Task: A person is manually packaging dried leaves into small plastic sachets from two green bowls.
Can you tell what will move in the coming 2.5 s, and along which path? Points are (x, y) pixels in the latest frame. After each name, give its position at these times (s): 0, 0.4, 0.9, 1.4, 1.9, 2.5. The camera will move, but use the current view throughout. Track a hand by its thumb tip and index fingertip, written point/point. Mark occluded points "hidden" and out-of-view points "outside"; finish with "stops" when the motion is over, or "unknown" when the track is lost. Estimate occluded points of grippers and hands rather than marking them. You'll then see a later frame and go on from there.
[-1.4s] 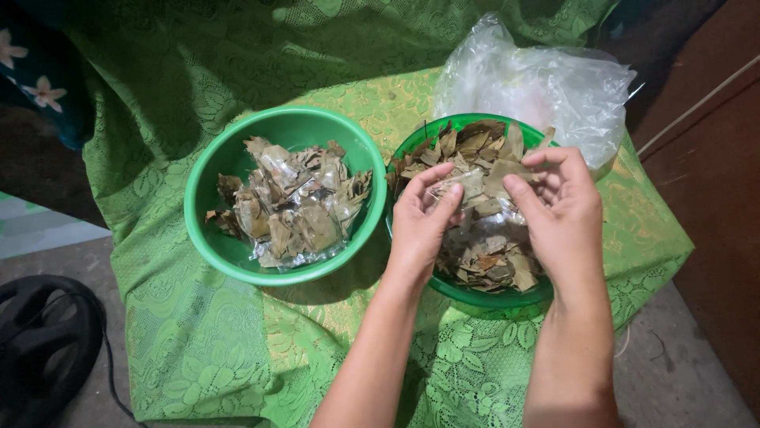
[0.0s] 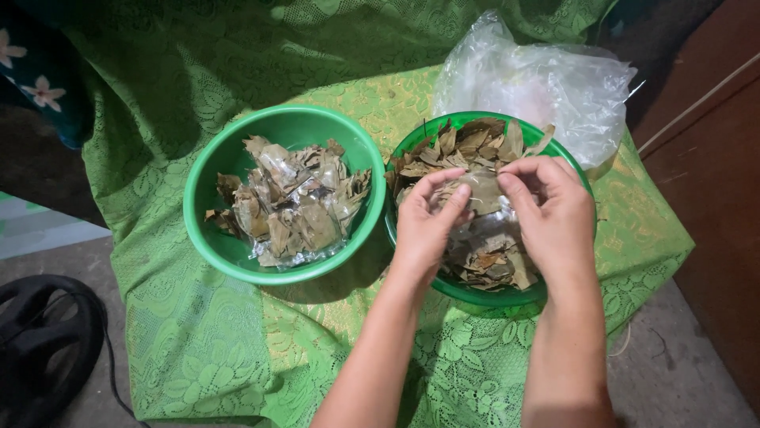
small clear plastic sachet of dried leaves: (481, 193) (466, 195) (468, 197) (462, 203) (377, 195) hidden
left hand: (467, 188)/(460, 172) (463, 184)/(457, 170) (465, 190)/(461, 175) (453, 175)/(465, 171) (411, 180)/(408, 168) (311, 169)/(299, 147)
right hand: (504, 176)/(506, 175) (481, 177)/(470, 183) (476, 176)/(478, 174) (461, 186)/(470, 173) (495, 173)/(499, 162) (500, 204)/(495, 193)

